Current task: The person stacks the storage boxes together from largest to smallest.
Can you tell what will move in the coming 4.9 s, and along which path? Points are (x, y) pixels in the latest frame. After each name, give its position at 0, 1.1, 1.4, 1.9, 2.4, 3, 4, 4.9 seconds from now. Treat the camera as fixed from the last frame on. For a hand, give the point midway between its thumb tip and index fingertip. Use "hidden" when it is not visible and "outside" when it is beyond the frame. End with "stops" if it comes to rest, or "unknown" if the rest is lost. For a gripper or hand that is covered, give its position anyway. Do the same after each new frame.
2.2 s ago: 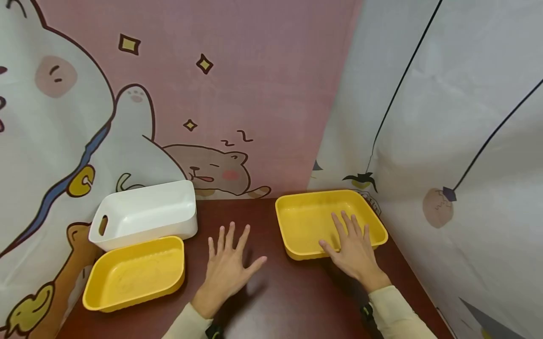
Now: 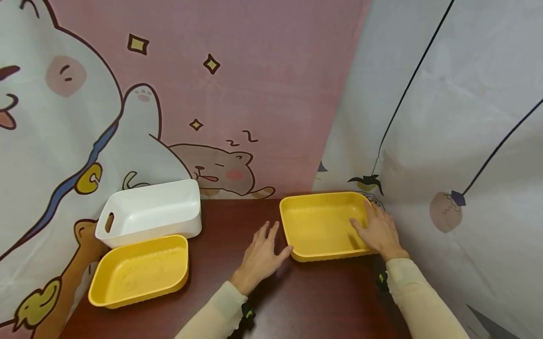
large yellow tray: (332, 226) (332, 226) (332, 225) (332, 225) (332, 225) (330, 226) (327, 229) (322, 232)
right hand: (365, 210) (372, 213) (375, 214) (379, 216) (382, 215) (382, 216) (379, 217) (375, 220)

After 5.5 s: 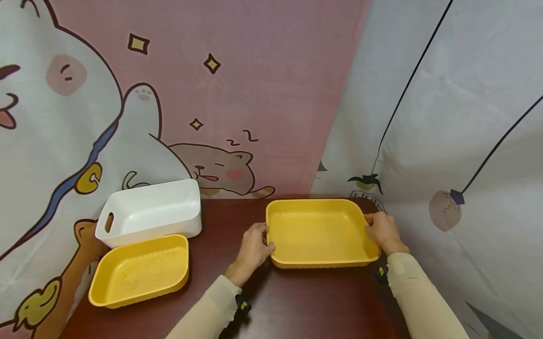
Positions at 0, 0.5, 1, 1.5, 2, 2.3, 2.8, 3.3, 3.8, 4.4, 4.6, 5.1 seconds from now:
large yellow tray: (320, 233) (318, 234) (315, 235) (314, 236) (310, 238) (307, 239) (305, 240) (301, 242) (298, 244) (294, 246) (292, 246) (289, 247)
left hand: (277, 237) (274, 238) (271, 237) (269, 237) (263, 238) (261, 239) (258, 239) (253, 241) (249, 242) (244, 244) (242, 244) (239, 246)
right hand: (372, 223) (371, 225) (368, 226) (367, 225) (363, 228) (361, 229) (359, 230) (356, 232) (353, 234) (349, 236) (348, 236) (345, 237)

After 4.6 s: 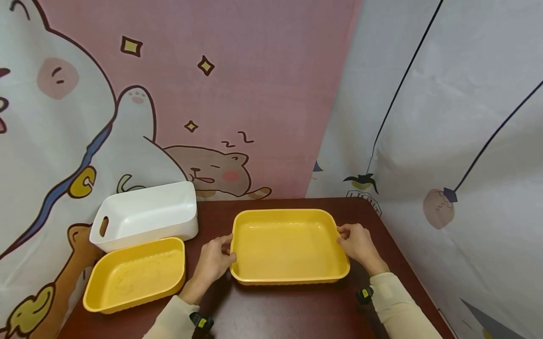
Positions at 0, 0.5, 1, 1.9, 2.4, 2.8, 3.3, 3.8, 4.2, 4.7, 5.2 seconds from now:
large yellow tray: (288, 247) (285, 248) (282, 249) (278, 250) (276, 251) (273, 252) (270, 253) (268, 254) stops
left hand: (239, 245) (235, 248) (232, 249) (227, 250) (225, 251) (222, 253) (218, 254) (216, 255) stops
right hand: (344, 236) (341, 237) (339, 238) (335, 239) (332, 240) (330, 241) (327, 241) (325, 242) stops

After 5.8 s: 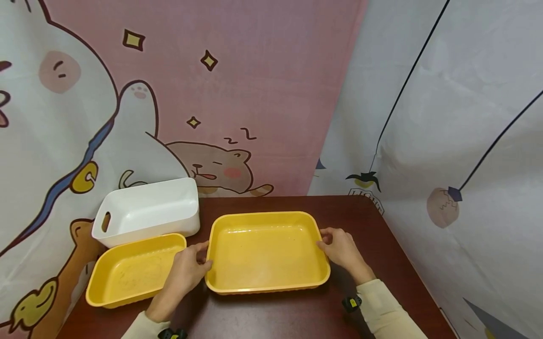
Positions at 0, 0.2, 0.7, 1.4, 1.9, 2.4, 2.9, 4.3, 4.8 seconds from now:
left hand: (215, 254) (214, 253) (213, 247) (205, 242) (195, 237) (182, 232) (168, 227) (141, 221) (134, 218)
right hand: (325, 239) (325, 238) (324, 233) (312, 229) (295, 226) (276, 221) (262, 218) (236, 213) (229, 212)

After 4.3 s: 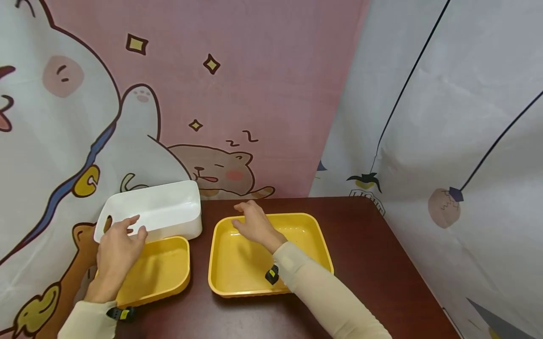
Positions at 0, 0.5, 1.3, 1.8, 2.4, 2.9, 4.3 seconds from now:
left hand: (144, 224) (137, 221) (127, 220) (119, 222) (112, 224) (112, 225) (107, 230)
right hand: (238, 215) (231, 214) (221, 208) (212, 207) (204, 205) stops

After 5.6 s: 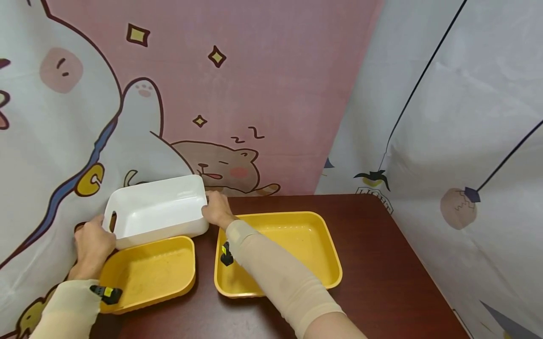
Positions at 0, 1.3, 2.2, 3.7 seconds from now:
white storage box with handles: (156, 211) (157, 202) (165, 199) (190, 198)
left hand: (108, 228) (102, 216) (106, 210) (134, 207)
right hand: (209, 200) (214, 186) (227, 181) (253, 184)

